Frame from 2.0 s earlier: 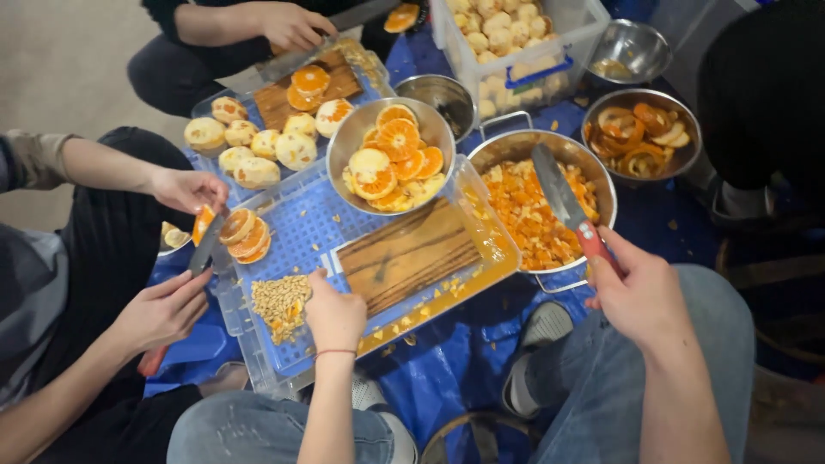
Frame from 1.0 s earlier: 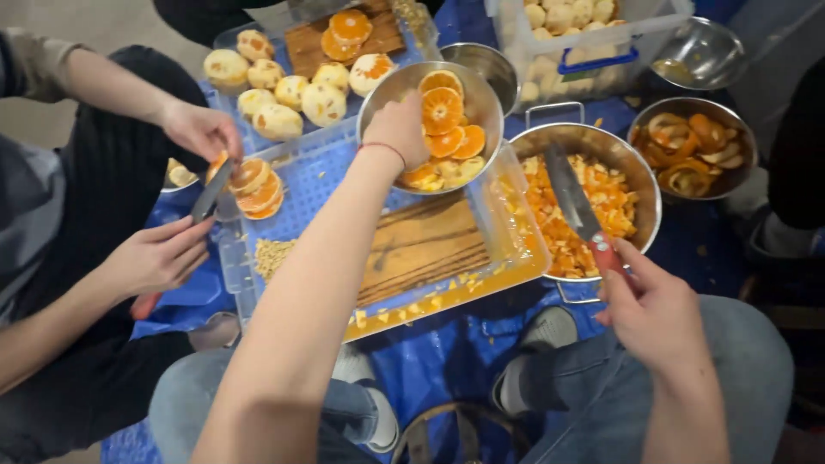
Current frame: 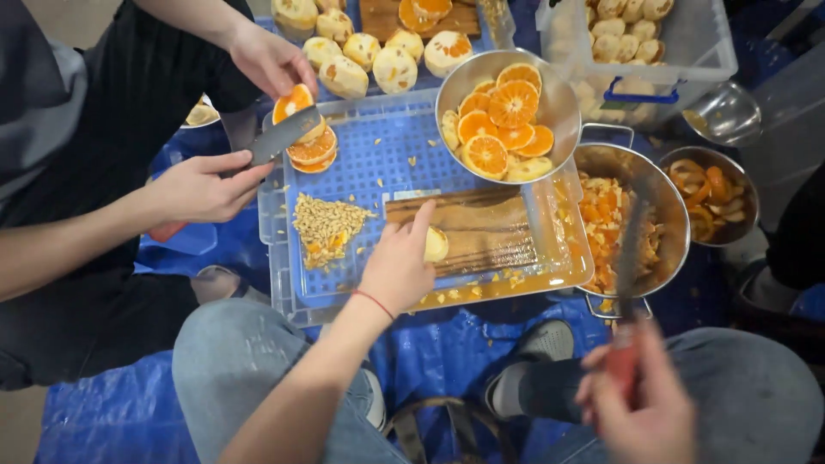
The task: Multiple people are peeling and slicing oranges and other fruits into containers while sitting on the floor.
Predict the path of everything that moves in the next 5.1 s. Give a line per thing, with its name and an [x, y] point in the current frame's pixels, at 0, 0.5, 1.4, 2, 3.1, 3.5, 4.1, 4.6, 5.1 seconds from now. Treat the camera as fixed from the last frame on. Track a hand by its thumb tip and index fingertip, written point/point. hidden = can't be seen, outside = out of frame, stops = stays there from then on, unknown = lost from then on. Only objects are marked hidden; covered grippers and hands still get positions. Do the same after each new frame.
kitchen knife with red handle: [627, 309] [482, 322] [467, 317] [452, 294] [506, 295] [482, 308] [469, 281] [471, 293] [469, 302]
pale peeled orange end piece: [432, 245] [436, 245] [432, 240] [436, 239] [451, 233] [435, 239] [440, 239] [447, 238] [446, 233]
left hand: [420, 265]/[431, 201] [425, 250]/[413, 222] [418, 241]/[401, 207] [417, 241]/[397, 207] [456, 246]/[443, 199] [436, 255]/[436, 202] [432, 256]/[432, 205] [429, 259]/[426, 204] [424, 252]/[424, 200]
right hand: [600, 385]/[635, 309] [490, 390]/[495, 341] [473, 384]/[476, 337] [460, 354]/[462, 307] [511, 359]/[517, 314] [496, 373]/[494, 328] [481, 335]/[478, 292] [483, 354]/[481, 308] [481, 369]/[480, 327]

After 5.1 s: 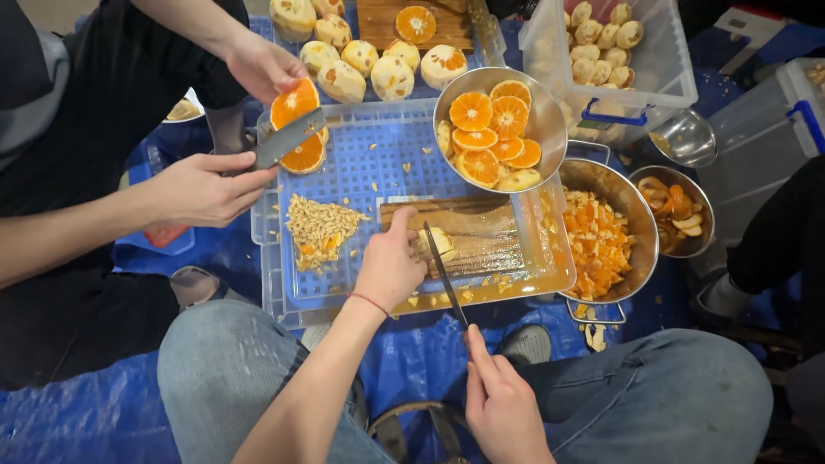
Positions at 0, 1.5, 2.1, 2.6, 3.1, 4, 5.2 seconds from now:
kitchen knife with red handle: [458, 309] [450, 304] [447, 302] [446, 299] [435, 285] [471, 302] [465, 317]
pale peeled orange end piece: [436, 244] [435, 245] [434, 240] [437, 245] [436, 244] [490, 234] [490, 234]
left hand: [413, 262]/[414, 211] [414, 261]/[411, 211] [408, 257]/[412, 208] [416, 266]/[409, 222] [418, 265]/[411, 226] [467, 174]/[465, 144] [418, 266]/[412, 225]
right hand: [470, 374]/[469, 333] [465, 364]/[462, 323] [462, 360]/[459, 320] [459, 355]/[457, 314] [443, 335]/[444, 296] [482, 347]/[482, 308] [476, 380]/[476, 339]

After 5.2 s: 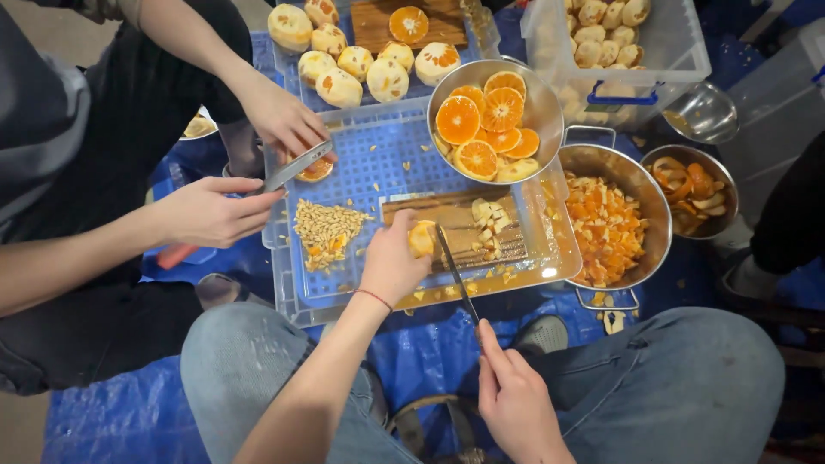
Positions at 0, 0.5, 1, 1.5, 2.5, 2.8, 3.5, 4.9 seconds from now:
kitchen knife with red handle: [469, 305] [460, 300] [452, 284] [452, 298] [447, 302] [436, 277] [479, 306] [457, 292]
left hand: [422, 258]/[413, 218] [424, 251]/[412, 216] [423, 251]/[408, 220] [412, 250]/[407, 217] [407, 250]/[402, 213] [406, 245]/[403, 217] [437, 256]/[425, 208] [430, 257]/[417, 245]
right hand: [483, 367]/[481, 326] [474, 359]/[472, 319] [462, 332]/[460, 293] [466, 361]/[465, 320] [461, 369]/[459, 325] [447, 328]/[446, 288] [494, 365]/[490, 328] [465, 346]/[466, 305]

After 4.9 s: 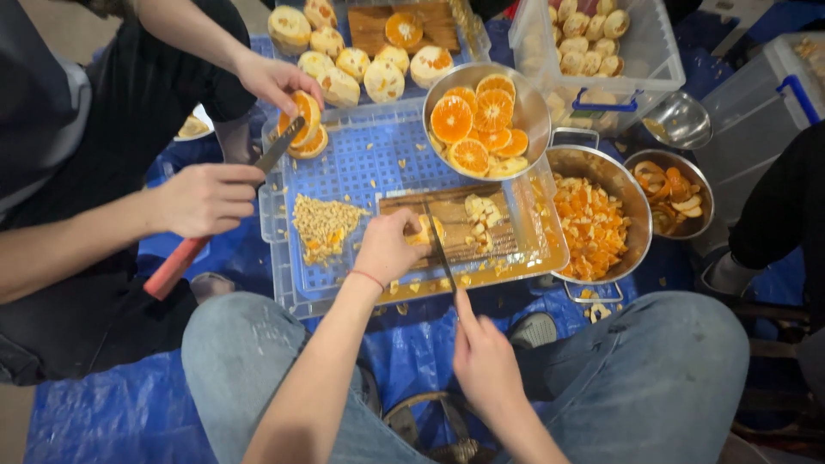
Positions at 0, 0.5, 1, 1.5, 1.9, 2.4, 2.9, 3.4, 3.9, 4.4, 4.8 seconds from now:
kitchen knife with red handle: [451, 280] [449, 288] [440, 281] [444, 291] [435, 271] [441, 291] [516, 286] [503, 290] [476, 280] [470, 283] [473, 289]
yellow-orange peeled orange end piece: [425, 232] [425, 230] [426, 237] [427, 234] [427, 235] [427, 235] [457, 224] stops
left hand: [424, 248]/[412, 236] [414, 243]/[409, 218] [411, 248]/[407, 226] [408, 248]/[403, 223] [412, 243]/[401, 221] [416, 244]/[405, 220] [442, 239]/[442, 211] [460, 116]/[474, 91] [459, 122]/[481, 84] [423, 252]/[426, 194] [416, 247]/[406, 200]
right hand: [459, 332]/[459, 293] [461, 343]/[460, 304] [449, 332]/[450, 294] [456, 347]/[454, 308] [445, 318]/[443, 284] [452, 342]/[451, 306] [521, 338]/[529, 298] [509, 340]/[515, 304] [484, 327]/[484, 289] [479, 332]/[480, 294] [486, 343]/[484, 304]

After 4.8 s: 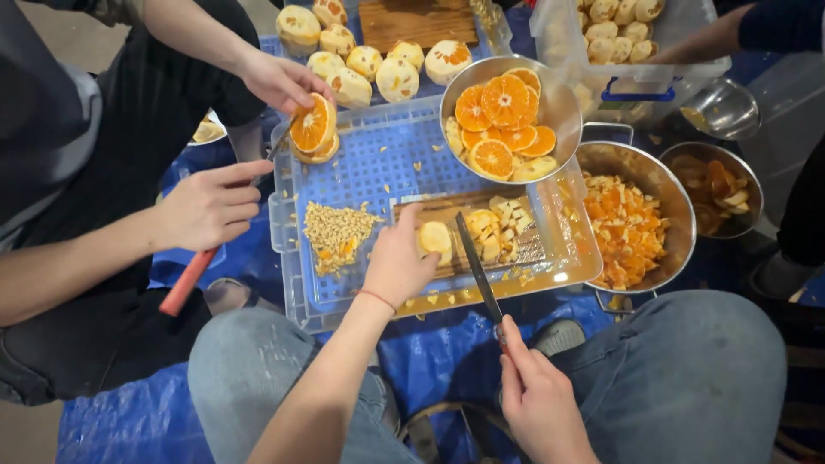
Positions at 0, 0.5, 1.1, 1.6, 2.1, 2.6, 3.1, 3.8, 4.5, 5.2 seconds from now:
kitchen knife with red handle: [492, 307] [463, 280] [454, 282] [459, 305] [452, 305] [437, 281] [519, 307] [476, 310] [464, 295] [449, 275]
left hand: [431, 258]/[421, 207] [432, 255]/[405, 198] [423, 253]/[409, 205] [413, 252]/[410, 208] [411, 245]/[408, 212] [408, 242]/[402, 210] [447, 248]/[425, 193] [430, 261]/[423, 200] [433, 262]/[419, 209] [424, 260]/[413, 212]
right hand: [506, 365]/[504, 323] [475, 340]/[474, 296] [465, 339]/[464, 296] [471, 373]/[470, 328] [462, 368]/[462, 325] [448, 339]/[446, 293] [523, 368]/[533, 321] [490, 368]/[486, 328] [473, 351]/[475, 307] [458, 324]/[460, 284]

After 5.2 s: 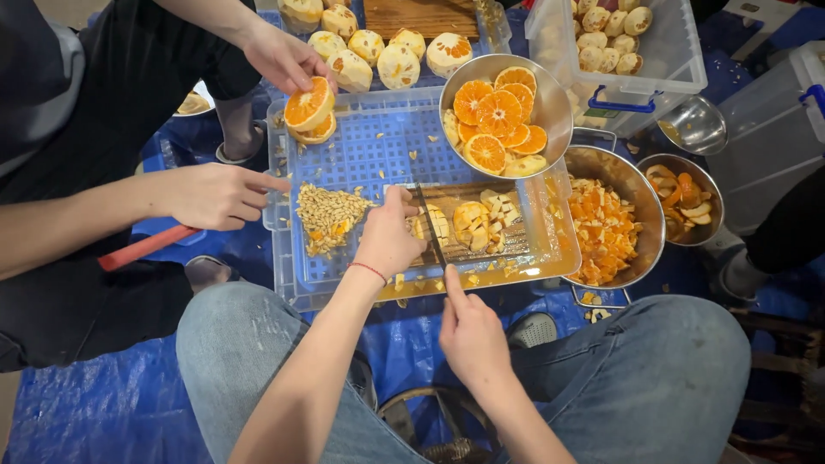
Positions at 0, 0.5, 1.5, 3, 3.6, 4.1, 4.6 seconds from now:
kitchen knife with red handle: [441, 260] [446, 282] [438, 271] [523, 288] [540, 286] [538, 288] [557, 286]
left hand: [417, 246]/[408, 199] [414, 242]/[408, 199] [409, 245]/[406, 206] [447, 247]/[447, 194] [447, 250]/[431, 205] [462, 244]/[459, 207] [517, 145]/[525, 116]
right hand: [449, 307]/[451, 268] [459, 343]/[459, 304] [449, 324]/[449, 284] [528, 342]/[537, 303] [540, 335]/[553, 300] [536, 336]/[547, 300] [550, 338]/[564, 303]

